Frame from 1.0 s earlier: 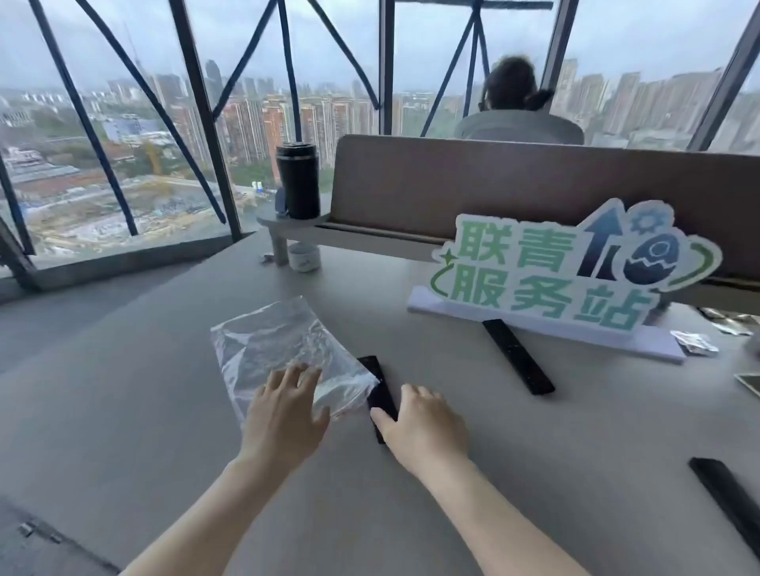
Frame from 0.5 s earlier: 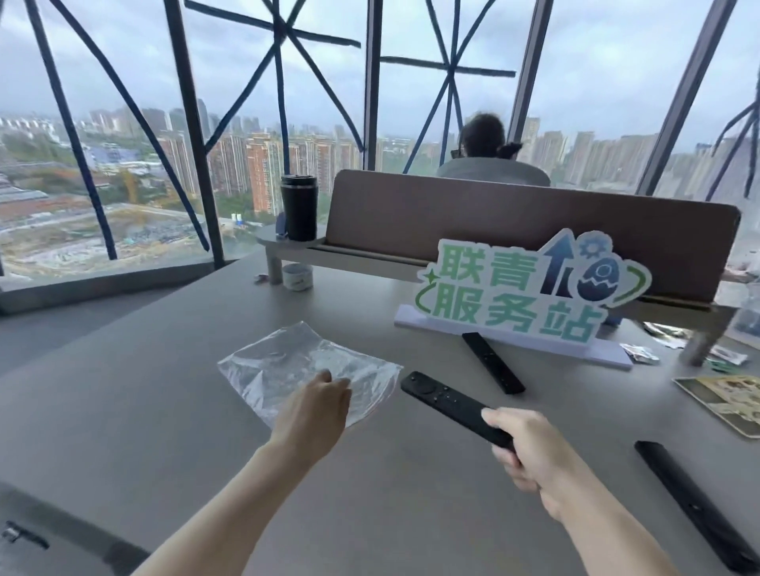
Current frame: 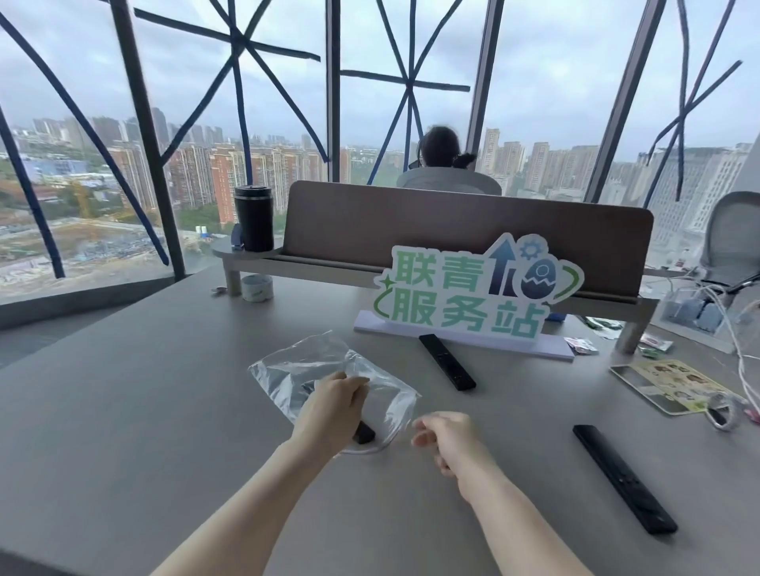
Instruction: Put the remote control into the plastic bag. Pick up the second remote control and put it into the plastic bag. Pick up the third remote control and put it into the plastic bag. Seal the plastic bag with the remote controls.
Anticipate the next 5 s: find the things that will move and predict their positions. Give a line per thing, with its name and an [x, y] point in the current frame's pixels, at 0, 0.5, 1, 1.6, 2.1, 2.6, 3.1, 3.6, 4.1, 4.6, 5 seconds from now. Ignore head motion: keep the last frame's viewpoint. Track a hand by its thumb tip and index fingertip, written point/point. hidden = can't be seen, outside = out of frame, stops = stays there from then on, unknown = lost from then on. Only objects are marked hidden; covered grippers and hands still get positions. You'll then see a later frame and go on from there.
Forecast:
clear plastic zip bag: [332, 387] [336, 388] [373, 389] [385, 408] [380, 410] [378, 415] [434, 367] [504, 410] [571, 430] [564, 427] [544, 415]
black remote control: [341, 414] [341, 414] [341, 414] [341, 414] [341, 414] [388, 434] hidden hidden hidden hidden hidden
black remote control: [446, 361] [446, 359] [499, 436] [414, 403] [414, 403] hidden hidden hidden hidden hidden hidden
black remote control: [623, 477] [623, 477] [623, 477] [629, 473] [459, 441] [406, 403] hidden hidden hidden hidden hidden
left hand: [363, 382]/[368, 384] [367, 392]/[377, 385] [439, 367]/[445, 361] [437, 408]/[443, 399] [426, 407]/[434, 404] [405, 470]/[418, 422] [384, 303]/[388, 299] [413, 312]/[418, 303] [496, 304]/[505, 316] [522, 285]/[533, 297] [504, 274]/[518, 287]
right hand: [423, 424]/[413, 432] [455, 379]/[464, 382] [528, 446]/[533, 465] [640, 494]/[667, 514] [476, 439]/[474, 463] [455, 419]/[454, 398] [519, 321]/[504, 307] [591, 293]/[580, 303] [634, 270]/[632, 263] [534, 286]/[541, 294] [524, 272]/[536, 291]

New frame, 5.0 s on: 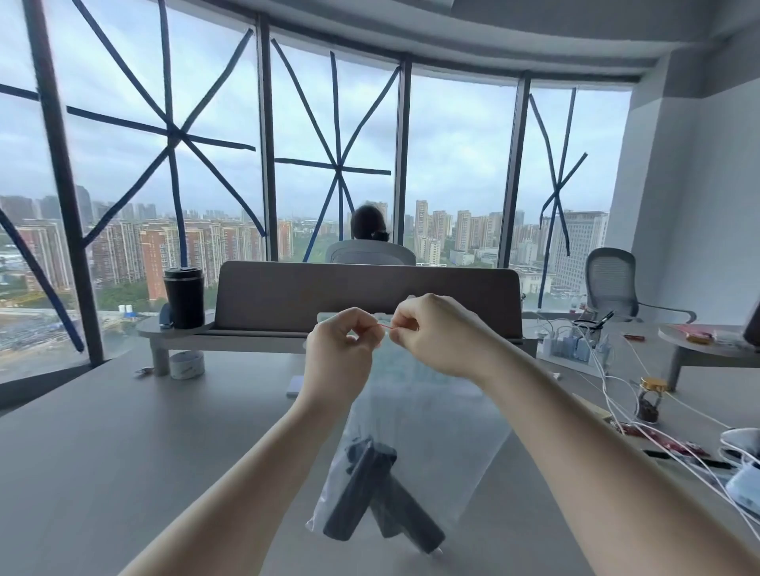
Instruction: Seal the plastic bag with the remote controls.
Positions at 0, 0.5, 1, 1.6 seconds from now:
clear plastic zip bag: [410, 433] [356, 419] [333, 424] [230, 361]
left hand: [376, 330]/[383, 339] [297, 318]/[306, 322] [253, 324]/[263, 324] [161, 315]/[164, 311]
right hand: [387, 327]/[396, 341] [423, 347]/[429, 360] [416, 337]/[431, 356] [272, 293]/[278, 304]

